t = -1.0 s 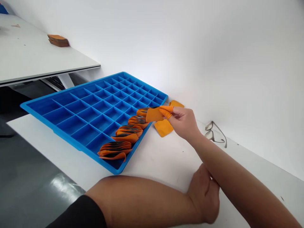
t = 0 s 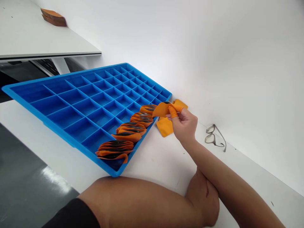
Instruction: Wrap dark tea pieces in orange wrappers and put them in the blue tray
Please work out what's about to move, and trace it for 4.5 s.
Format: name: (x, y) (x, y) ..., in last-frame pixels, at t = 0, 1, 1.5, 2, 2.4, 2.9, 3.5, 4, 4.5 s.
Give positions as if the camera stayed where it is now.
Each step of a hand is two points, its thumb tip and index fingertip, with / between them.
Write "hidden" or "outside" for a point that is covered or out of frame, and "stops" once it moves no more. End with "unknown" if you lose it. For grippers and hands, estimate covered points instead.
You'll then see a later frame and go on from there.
orange wrapper: (161, 110) (150, 108) (148, 110) (149, 108) (142, 108) (152, 109) (145, 109) (148, 108) (150, 109)
right hand: (170, 111)/(167, 111) (161, 109)/(165, 122) (159, 112)/(160, 122) (161, 114)/(157, 114) (157, 108)/(153, 109) (169, 111)/(162, 112) (155, 109)/(156, 111) (159, 116)/(159, 116) (165, 117)/(159, 115)

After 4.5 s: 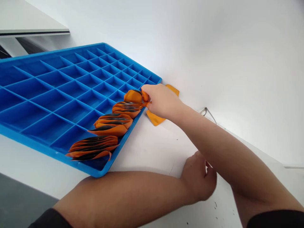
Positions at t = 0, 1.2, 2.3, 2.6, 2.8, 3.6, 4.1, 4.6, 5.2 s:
left hand: (211, 167)/(217, 161) (211, 172)/(215, 165) (211, 175)/(215, 166) (212, 173)/(215, 168) (212, 174)/(215, 167) (214, 174)/(217, 166) (212, 172)/(223, 166) (210, 165)/(217, 163) (208, 162)/(214, 164)
right hand: (153, 105)/(146, 103) (147, 95)/(138, 101) (136, 98)/(133, 100) (136, 99)/(133, 102) (138, 99)/(132, 96) (138, 99)/(137, 100) (181, 78)/(181, 72) (297, 176)/(302, 178) (292, 179)/(288, 178)

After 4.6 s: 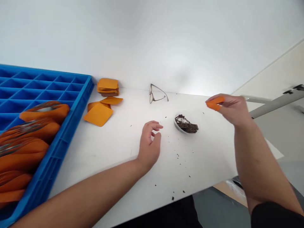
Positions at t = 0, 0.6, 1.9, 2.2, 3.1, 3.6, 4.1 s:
stack of dark tea pieces: (188, 126) (188, 126) (184, 122) (184, 121) (186, 120) (188, 120) (185, 120)
left hand: (157, 132)/(160, 128) (156, 131)/(159, 130) (159, 147)/(165, 148) (164, 147)/(171, 148) (164, 147)/(172, 149) (162, 148)/(170, 148) (165, 144)/(173, 148)
right hand: (206, 105)/(209, 104) (213, 107)/(212, 108) (184, 117)/(181, 117) (184, 115)/(182, 114) (191, 124)/(189, 125) (192, 131)/(188, 129) (191, 126)/(189, 129)

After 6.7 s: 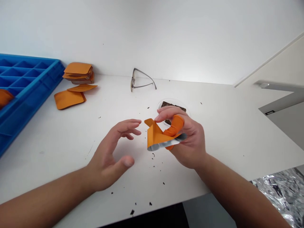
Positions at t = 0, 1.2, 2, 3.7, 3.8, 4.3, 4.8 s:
orange wrapper: (161, 137) (136, 172) (129, 162) (145, 161) (143, 155) stops
left hand: (133, 157)/(138, 126) outside/(150, 176) (140, 191)/(132, 161) unknown
right hand: (157, 135)/(162, 137) (138, 167)/(141, 168) (139, 159)/(135, 158) (158, 156)/(156, 166) (158, 155)/(152, 165) (153, 158)/(143, 161) (156, 159)/(145, 163)

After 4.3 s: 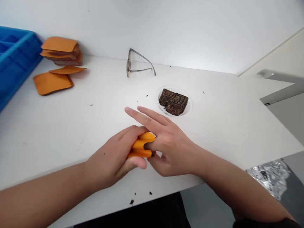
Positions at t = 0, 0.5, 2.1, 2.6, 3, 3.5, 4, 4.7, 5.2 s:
orange wrapper: (142, 144) (140, 145) (134, 146) (131, 137) (133, 140) (135, 143) (134, 145) (132, 150) (135, 153)
left hand: (148, 163)/(149, 139) (146, 154)/(148, 140) (128, 160)/(143, 138) (116, 153)/(141, 126) unknown
right hand: (152, 149)/(141, 152) (156, 150)/(143, 154) (181, 106)/(176, 104) (183, 114)/(178, 107) (182, 108)/(172, 93) (160, 136)/(163, 149) (164, 137)/(147, 151) (157, 143)/(142, 158) (154, 143)/(137, 153)

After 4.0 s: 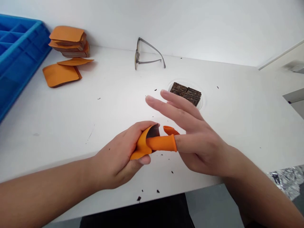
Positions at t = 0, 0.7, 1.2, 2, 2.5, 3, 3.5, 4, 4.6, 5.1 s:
orange wrapper: (145, 142) (143, 147) (145, 150) (143, 154) (141, 156) (143, 158) (142, 157) (140, 153) (146, 156) (143, 151)
left hand: (153, 158)/(162, 129) (164, 160)/(158, 132) (165, 166)/(162, 137) (163, 184)/(167, 138) (162, 196)/(167, 141) (162, 210)/(170, 154) (156, 200)/(164, 138) (152, 180)/(161, 135) (166, 183)/(161, 140) (148, 171)/(162, 138)
right hand: (177, 135)/(159, 149) (168, 141)/(152, 156) (165, 140)/(146, 150) (166, 147)/(143, 160) (165, 148)/(143, 163) (153, 179)/(155, 168) (164, 154)/(164, 166) (156, 156)/(149, 164) (150, 148)/(144, 152) unknown

